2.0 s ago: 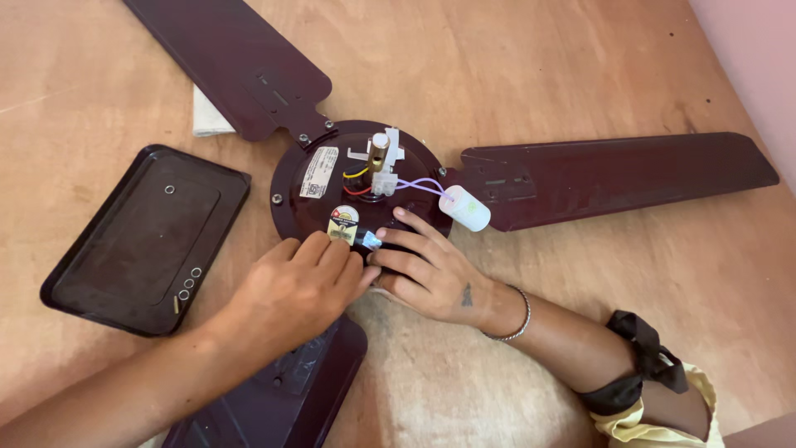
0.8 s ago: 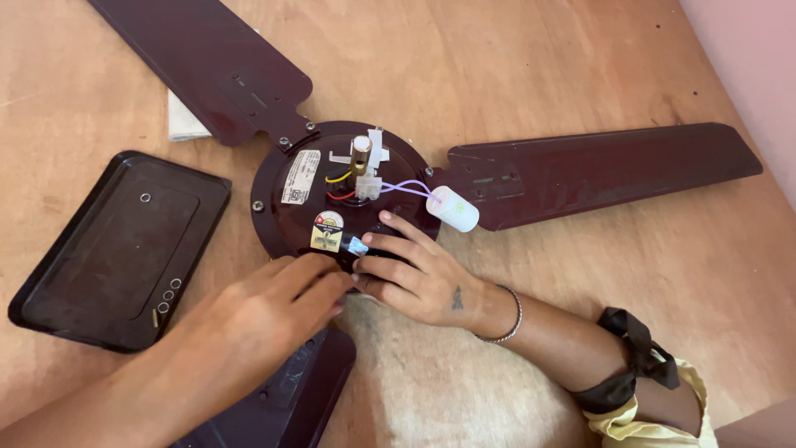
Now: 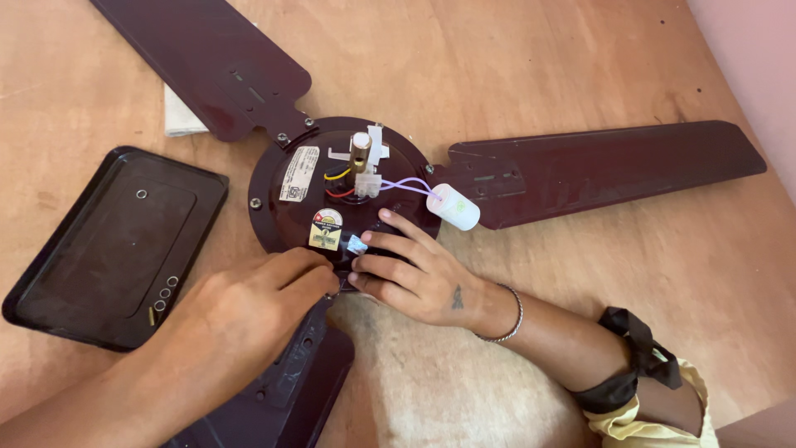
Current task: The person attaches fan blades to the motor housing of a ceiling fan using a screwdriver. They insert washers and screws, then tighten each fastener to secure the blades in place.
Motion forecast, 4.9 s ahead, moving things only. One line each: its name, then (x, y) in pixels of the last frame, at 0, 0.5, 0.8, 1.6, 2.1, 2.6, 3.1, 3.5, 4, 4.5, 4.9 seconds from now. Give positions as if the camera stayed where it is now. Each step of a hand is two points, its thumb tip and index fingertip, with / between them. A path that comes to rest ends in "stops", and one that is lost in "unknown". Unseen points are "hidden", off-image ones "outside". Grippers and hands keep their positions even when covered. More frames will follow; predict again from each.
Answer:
left hand: (300, 309)/(324, 279) (304, 332)/(322, 311) (334, 327)/(320, 315) (320, 340)/(323, 313) (322, 356)/(344, 313) (330, 399)/(354, 372) (378, 424)/(366, 397) (389, 414)/(372, 386) (395, 403)/(380, 376) (388, 415)/(371, 390) (390, 416)/(380, 391)
right hand: (363, 287)/(357, 276) (361, 287)/(356, 278) (347, 306)/(352, 288) (362, 319)/(366, 310) (361, 328)/(356, 313) (374, 299)/(355, 281) (364, 295)/(363, 284) (363, 297)/(352, 276) (363, 296)/(349, 277) (365, 298)/(352, 275) (365, 290)/(352, 275)

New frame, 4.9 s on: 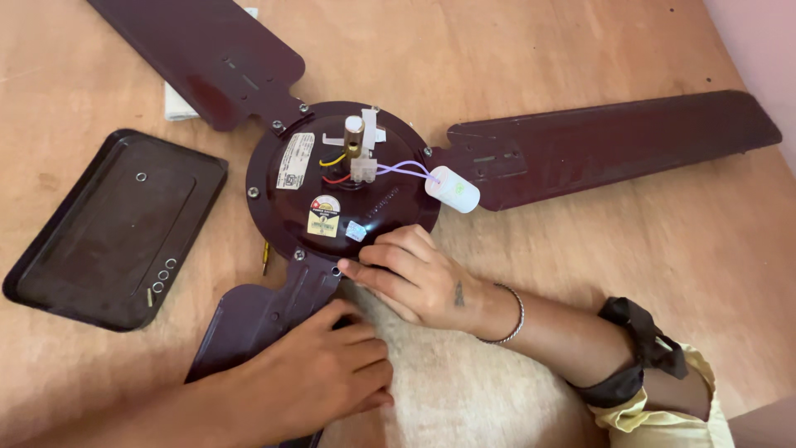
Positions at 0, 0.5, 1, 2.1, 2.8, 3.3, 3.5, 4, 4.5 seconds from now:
silver blade screw: hidden hidden (341, 275) hidden hidden (333, 278) (331, 280) (335, 279) (323, 275)
left hand: (386, 408)/(377, 383) (334, 294)/(332, 272) (328, 296)/(328, 270) (321, 308)/(338, 277) (317, 315)/(335, 293) (308, 293)/(316, 277) (309, 285)/(299, 262) (323, 291)/(324, 272) (297, 284)/(303, 255)
right hand: (362, 280)/(347, 265) (360, 282)/(352, 268) (357, 281)/(356, 268) (358, 338)/(336, 325) (359, 288)/(361, 266) (353, 298)/(347, 269) (354, 295)/(344, 272) (351, 283)/(340, 272) (348, 286)/(339, 271)

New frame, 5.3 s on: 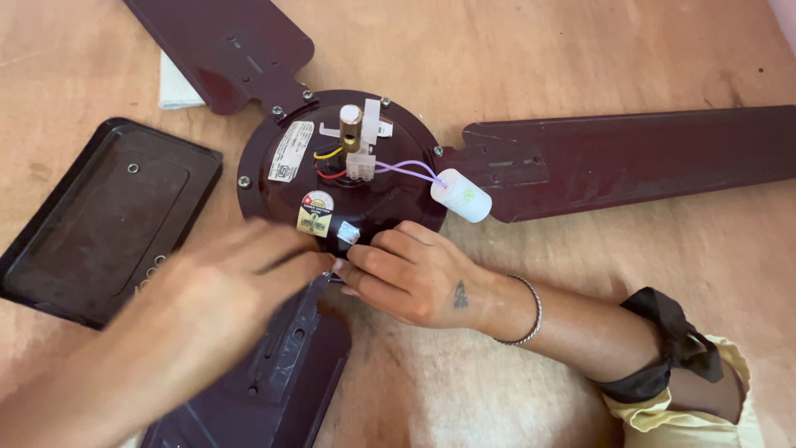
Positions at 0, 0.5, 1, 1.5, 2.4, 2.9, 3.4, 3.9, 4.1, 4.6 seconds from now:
left hand: (288, 295)/(314, 262) (287, 293)/(314, 265) (290, 285)/(315, 259) (316, 286)/(316, 259) (290, 295)/(313, 272) (311, 279)/(304, 247) (294, 289)/(305, 272) (293, 282)/(289, 262) (306, 274)/(313, 257) (303, 288)/(317, 269)
right hand: (352, 287)/(340, 266) (352, 286)/(340, 261) (348, 290)/(343, 264) (349, 291)/(347, 266) (349, 291)/(350, 270) (350, 292)/(351, 272) (348, 290)/(353, 275) (358, 297)/(364, 280) (349, 294)/(350, 276) (348, 292)/(356, 274)

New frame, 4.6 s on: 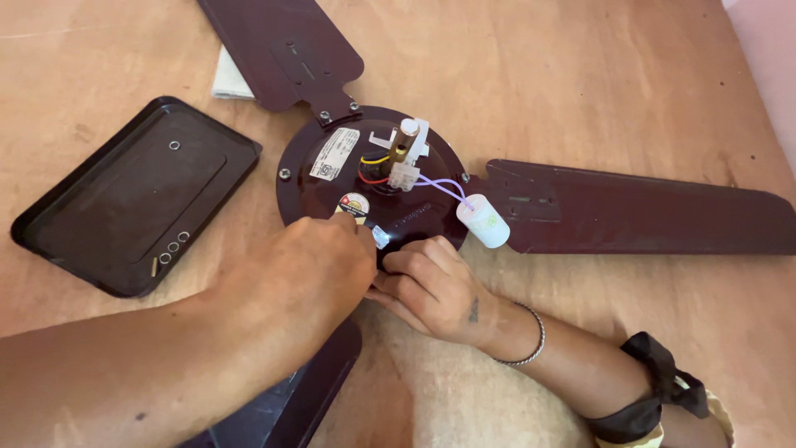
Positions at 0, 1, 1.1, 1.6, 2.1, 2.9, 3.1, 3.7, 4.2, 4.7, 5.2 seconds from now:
silver blade screw: (353, 106) (353, 106) (353, 106) (353, 106) (353, 106) (353, 106) (353, 106) (353, 106) (350, 101) (347, 97) (343, 92)
left hand: (328, 283)/(343, 268) (350, 271)/(334, 259) (353, 270)/(332, 261) (346, 282)/(348, 273) (351, 271)/(336, 246) (338, 278)/(343, 266) (263, 219)/(271, 203) (326, 109)/(330, 89) (324, 102)/(317, 83) (309, 98)/(321, 86) (333, 106)/(314, 91)
right hand: (368, 294)/(381, 277) (368, 293)/(382, 277) (368, 294)/(382, 278) (376, 293)/(394, 281) (365, 293)/(380, 282) (368, 293)/(382, 280) (365, 292)/(383, 282) (421, 73)/(430, 52) (353, 99)/(335, 58) (358, 102)/(337, 67) (355, 102)/(333, 65)

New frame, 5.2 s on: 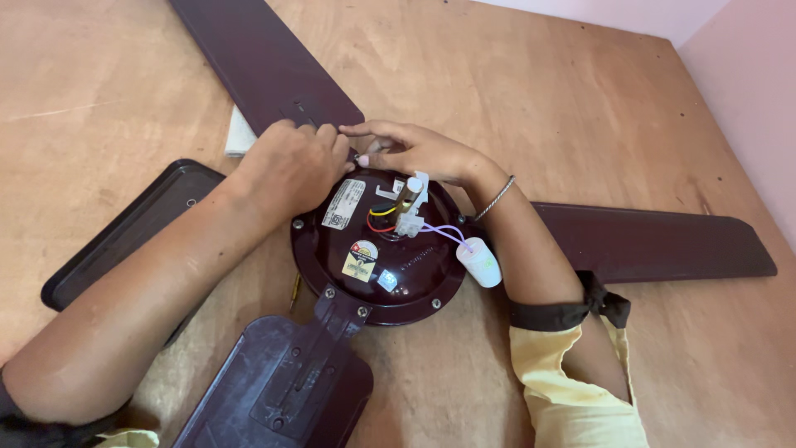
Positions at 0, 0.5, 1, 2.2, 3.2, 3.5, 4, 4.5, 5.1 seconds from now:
left hand: (343, 168)/(325, 155) (349, 156)/(324, 152) (371, 169)/(370, 158) (352, 165)/(361, 150) (354, 167)/(366, 155) (354, 164)/(353, 149) (371, 155)/(351, 154) (346, 167)/(360, 153) (361, 166)/(360, 152)
right hand: (364, 165)/(342, 132) (393, 167)/(371, 138) (472, 219)/(457, 207) (441, 174)/(431, 165) (382, 161)/(371, 162) (382, 161)/(369, 163) (383, 161)/(371, 166) (380, 162)/(367, 165) (380, 159)/(364, 160)

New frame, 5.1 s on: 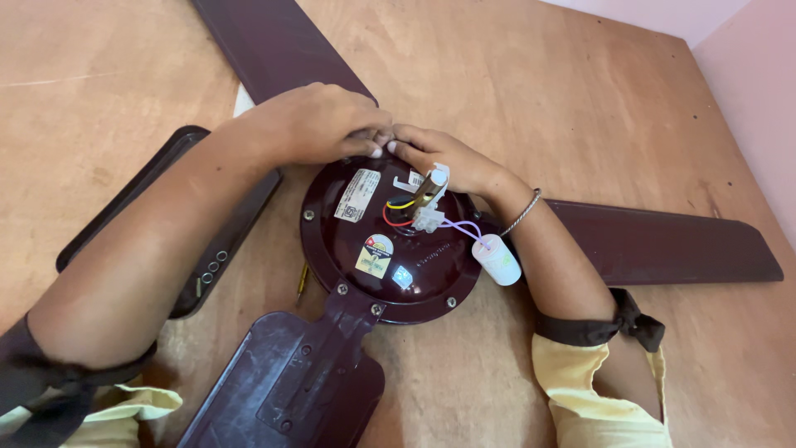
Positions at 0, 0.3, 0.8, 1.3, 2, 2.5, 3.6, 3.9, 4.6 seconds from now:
left hand: (375, 153)/(375, 138) (393, 144)/(361, 138) (364, 155)/(368, 139) (388, 126)/(374, 135) (372, 126)/(363, 125) (381, 136)/(361, 129) (383, 152)/(363, 134) (375, 148)/(365, 132) (383, 142)/(365, 127)

